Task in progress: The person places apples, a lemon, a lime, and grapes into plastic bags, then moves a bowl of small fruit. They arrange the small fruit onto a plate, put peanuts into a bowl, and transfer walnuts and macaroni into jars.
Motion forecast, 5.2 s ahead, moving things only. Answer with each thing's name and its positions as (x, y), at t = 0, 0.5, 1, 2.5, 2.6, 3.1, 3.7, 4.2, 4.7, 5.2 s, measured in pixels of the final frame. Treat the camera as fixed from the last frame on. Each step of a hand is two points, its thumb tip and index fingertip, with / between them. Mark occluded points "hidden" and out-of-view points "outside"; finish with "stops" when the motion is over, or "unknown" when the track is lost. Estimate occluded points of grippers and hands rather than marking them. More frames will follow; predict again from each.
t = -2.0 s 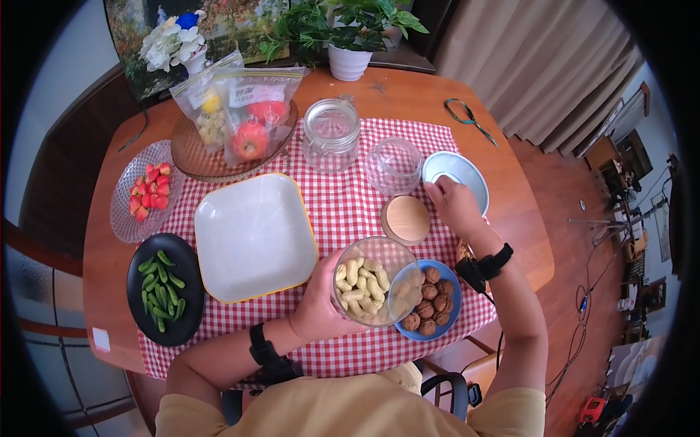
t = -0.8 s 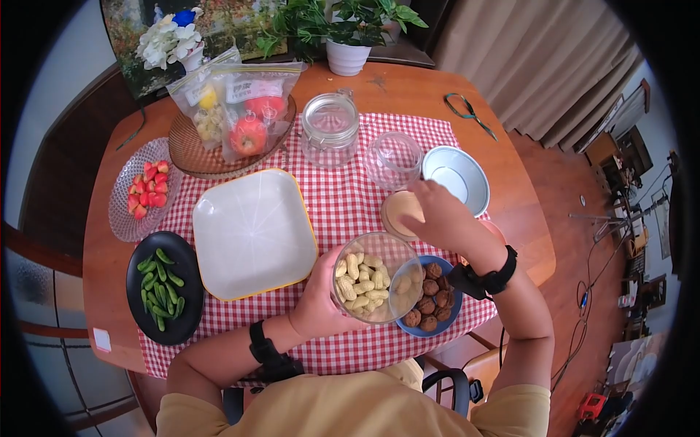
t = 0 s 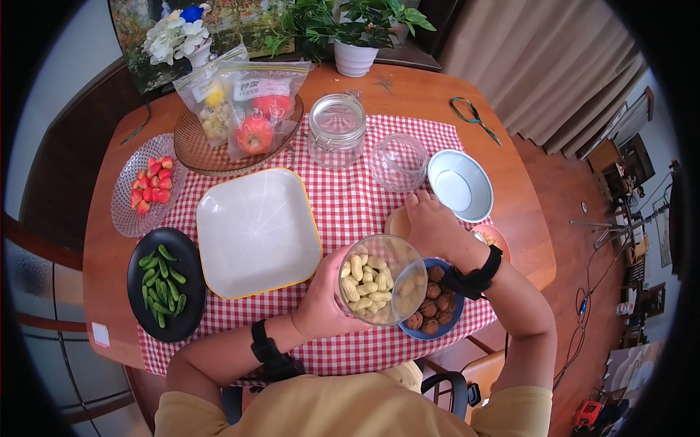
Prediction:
glass jar of peanuts: (376, 281) (375, 281) (375, 281) (356, 289) (355, 288) (353, 280) (344, 277) (354, 280) (356, 284) (407, 226)
round wooden lid: (405, 222) (412, 224) (437, 219) (365, 286) (366, 287) (374, 293) (369, 290) (394, 280) (407, 291) (472, 216)
left hand: (374, 318)/(356, 251) (378, 313)/(360, 251) (378, 317)/(356, 248) (382, 312)/(373, 258) (385, 314)/(376, 255) (390, 314)/(383, 254) (379, 315)/(370, 255) (353, 307)/(344, 248) (327, 255)/(366, 244) (331, 257)/(376, 267)
right hand: (394, 251)/(413, 205) (397, 248)/(419, 200) (417, 260)/(455, 208) (367, 321)/(341, 261) (366, 320)/(341, 263) (361, 322)/(348, 269) (361, 316)/(353, 251) (378, 317)/(369, 245) (392, 330)/(371, 251) (443, 272)/(446, 145)

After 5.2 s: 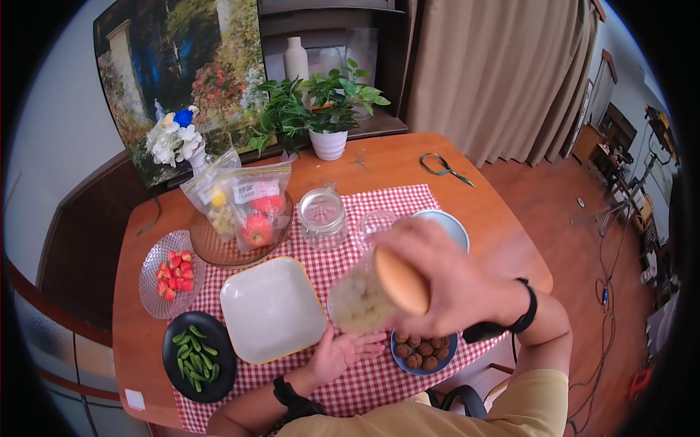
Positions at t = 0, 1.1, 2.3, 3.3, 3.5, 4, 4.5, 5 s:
glass jar of peanuts: (370, 293) (403, 186) stops
round wooden lid: (401, 281) (408, 159) stops
white square dish with yellow rim: (273, 309) (273, 309) (273, 309) (272, 309) (271, 310) (272, 309) (272, 316) (147, 331)
blue plate: (423, 342) (423, 342) (371, 337) stops
left hand: (333, 321)/(373, 323) (365, 342)/(378, 337) (345, 339)/(346, 344) (237, 300)/(222, 290) (232, 300)/(219, 294) (225, 289)/(227, 298) (221, 309)/(226, 309) (131, 363)/(137, 358)
right hand: (400, 319)/(379, 238) (403, 190)/(414, 165) (395, 310)/(395, 315) (381, 302)/(384, 309) stops

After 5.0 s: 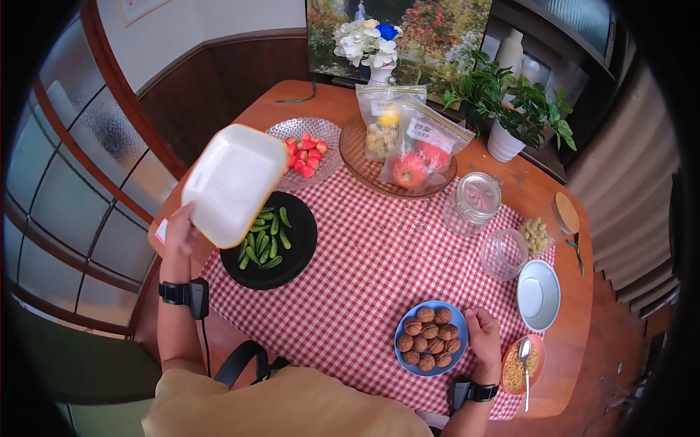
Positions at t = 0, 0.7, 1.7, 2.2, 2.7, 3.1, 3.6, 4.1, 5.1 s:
white square dish with yellow rim: (234, 185) (197, 198) stops
black plate of small cucumbers: (268, 239) (268, 239) (311, 242) (350, 236) (388, 253) stops
glass lid with white seal: (479, 194) (479, 194) (479, 194) (479, 194) (488, 195) (490, 197) (496, 199) (477, 227) (442, 307)
left hand: (193, 202)/(202, 201) (173, 225)/(171, 214) (257, 246)/(266, 243) (306, 217)/(287, 221) (488, 222)/(484, 172) (489, 222)/(486, 174) (489, 216)/(495, 168) (441, 227)/(460, 213) (471, 228)/(472, 217)

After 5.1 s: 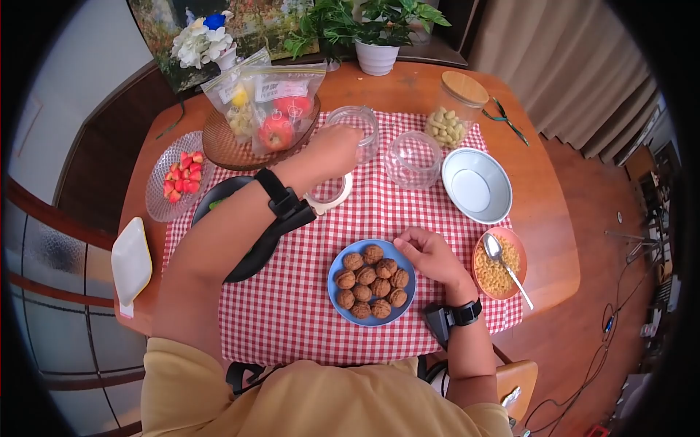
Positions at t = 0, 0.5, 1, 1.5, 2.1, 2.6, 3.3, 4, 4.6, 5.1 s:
glass clasp jar: (351, 135) (346, 158) (346, 199) (346, 211) stops
pair of walnuts: (355, 277) (355, 277) (355, 277) hidden hidden (361, 280) (361, 281) (344, 216) (352, 231) hidden
pair of walnuts: (362, 258) (362, 258) (362, 258) (362, 258) (362, 258) (362, 258) (362, 258) (362, 258) (368, 257) (355, 231)
left hand: (357, 153)/(355, 141) (350, 172)/(349, 171) (343, 225)/(351, 216) (372, 301)/(377, 272) (384, 297)/(377, 272) (380, 294)/(372, 278) (373, 300)/(374, 284) (363, 225)/(364, 207) (362, 282)/(383, 258) (366, 258)/(382, 232)
right hand: (397, 243)/(401, 252) (395, 250)/(398, 254) (397, 255)/(398, 258) (398, 261)/(400, 261) stops

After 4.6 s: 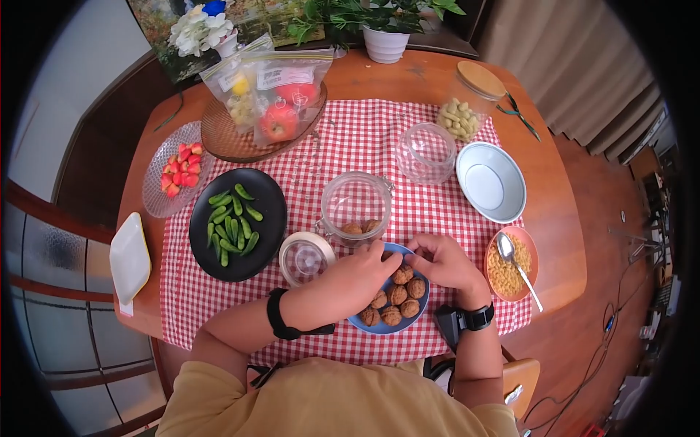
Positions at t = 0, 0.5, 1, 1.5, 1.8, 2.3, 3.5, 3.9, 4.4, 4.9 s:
pair of walnuts: (378, 257) (367, 231) (360, 214) hidden hidden hidden hidden hidden hidden hidden
pair of walnuts: (362, 307) (362, 307) (362, 307) (362, 307) (365, 307) (364, 305) (348, 217) (351, 214) hidden hidden
pair of walnuts: (387, 284) (387, 284) (387, 284) (387, 284) (387, 284) (387, 284) (387, 284) (387, 284) (384, 270) (378, 252)
left hand: (371, 283)/(394, 257) (378, 260)/(396, 233) (352, 233)/(378, 198) (372, 277)/(379, 248) (374, 322)/(369, 290) (365, 320)/(363, 294) (358, 232)/(353, 204) (362, 231)/(362, 195) (377, 293)/(393, 269) (385, 275)/(401, 251)

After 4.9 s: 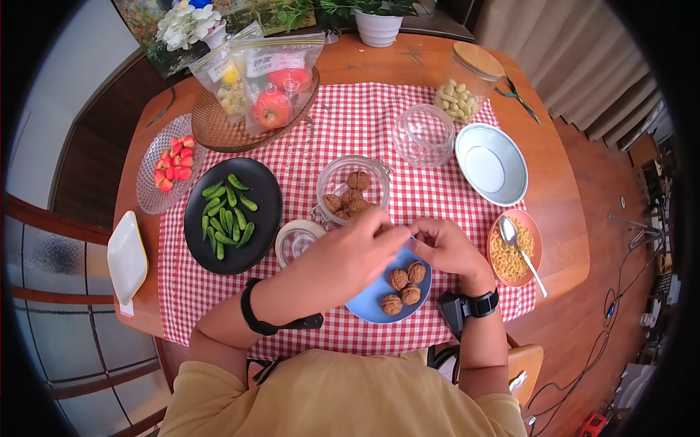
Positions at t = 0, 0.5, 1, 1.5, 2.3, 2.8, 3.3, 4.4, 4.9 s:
pair of walnuts: (377, 238) (362, 194) hidden hidden hidden hidden hidden hidden hidden
pair of walnuts: (407, 275) (407, 275) (408, 275) (394, 266) (370, 222) (356, 196) hidden hidden hidden
pair of walnuts: (401, 300) (401, 300) (401, 300) (401, 300) (395, 302) (385, 298) (386, 293) (354, 196) hidden
left hand: (385, 262)/(401, 237) (361, 210)/(369, 161) (389, 281)/(412, 263) (385, 285)/(404, 270) (372, 239)/(391, 211) (360, 201)/(368, 172) (333, 179)/(336, 153) unknown
right hand: (408, 245)/(411, 245) (408, 245)/(411, 247) (408, 244)/(410, 245) (408, 240)/(412, 244) (387, 315)/(392, 291) (381, 313)/(380, 284) (381, 308)/(379, 282) (354, 192)/(361, 161) (365, 218)/(370, 215)

